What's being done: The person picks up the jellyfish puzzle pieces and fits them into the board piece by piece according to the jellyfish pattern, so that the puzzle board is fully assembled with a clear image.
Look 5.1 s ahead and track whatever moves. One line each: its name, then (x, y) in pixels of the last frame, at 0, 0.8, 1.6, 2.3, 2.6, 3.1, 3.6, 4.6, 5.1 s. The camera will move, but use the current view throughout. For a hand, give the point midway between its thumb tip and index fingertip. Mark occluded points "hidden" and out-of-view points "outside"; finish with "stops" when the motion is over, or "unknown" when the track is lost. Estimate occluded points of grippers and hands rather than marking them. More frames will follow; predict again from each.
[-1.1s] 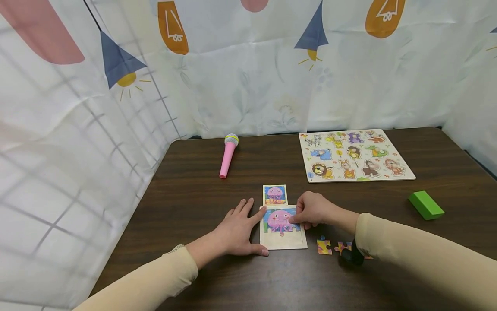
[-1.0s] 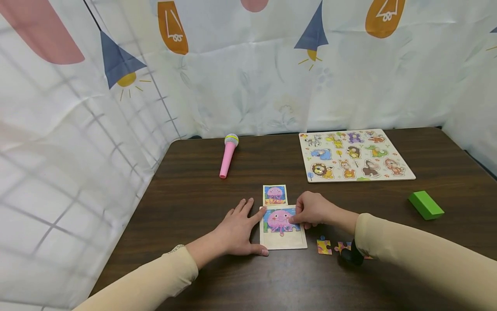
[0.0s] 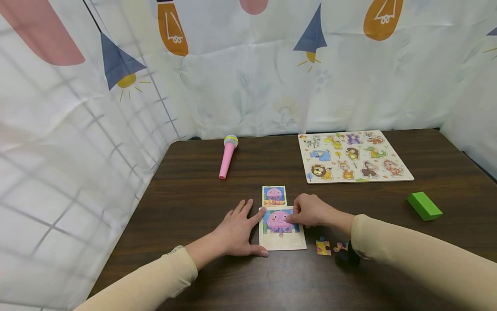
yellow-orange corner jigsaw piece: (323, 248) (323, 248) (323, 248) (323, 248) (323, 248) (323, 248) (322, 247) (302, 233) (280, 236)
right hand: (285, 223) (284, 223) (278, 221) (288, 226) (290, 224) (315, 237) (314, 251) (297, 235) (274, 236)

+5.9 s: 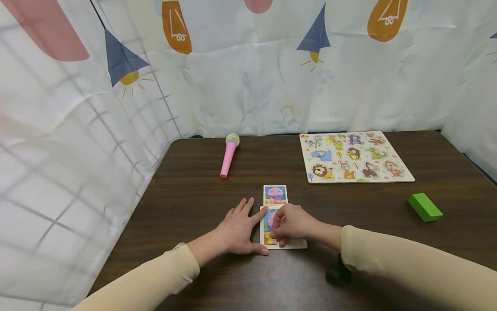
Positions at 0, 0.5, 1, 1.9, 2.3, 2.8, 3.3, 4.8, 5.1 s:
pink and orange edge jigsaw piece: (344, 250) (344, 250) (344, 250) (344, 250) (344, 250) (344, 250) (345, 250) (299, 233) (290, 235)
right hand: (265, 238) (266, 237) (265, 235) (265, 239) (268, 237) (317, 232) (343, 252) (293, 231) (283, 233)

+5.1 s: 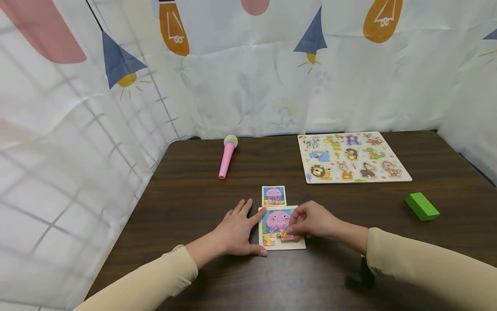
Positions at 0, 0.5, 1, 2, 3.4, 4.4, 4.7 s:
right hand: (282, 233) (277, 239) (278, 239) (276, 234) (270, 246) (279, 250) (279, 231)

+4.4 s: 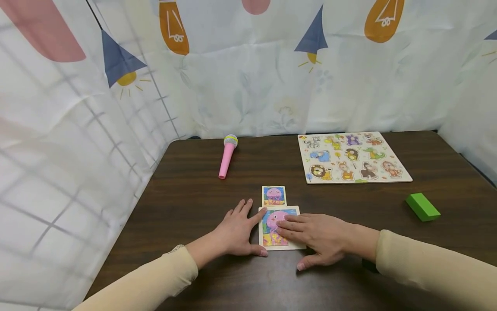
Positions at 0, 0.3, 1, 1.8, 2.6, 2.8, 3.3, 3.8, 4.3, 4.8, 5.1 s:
blue, pink and yellow corner jigsaw piece: hidden (367, 253) (367, 253) (366, 248) (350, 235) (339, 232) (307, 234) (296, 239) stops
right hand: (279, 250) (279, 231) (345, 239) (358, 252) (342, 236) (334, 231) (302, 234) (289, 238) stops

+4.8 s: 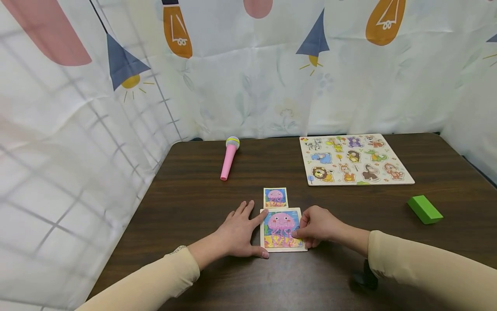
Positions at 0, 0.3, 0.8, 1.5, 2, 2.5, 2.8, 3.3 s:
right hand: (291, 238) (291, 238) (290, 236) (291, 234) (281, 239) stops

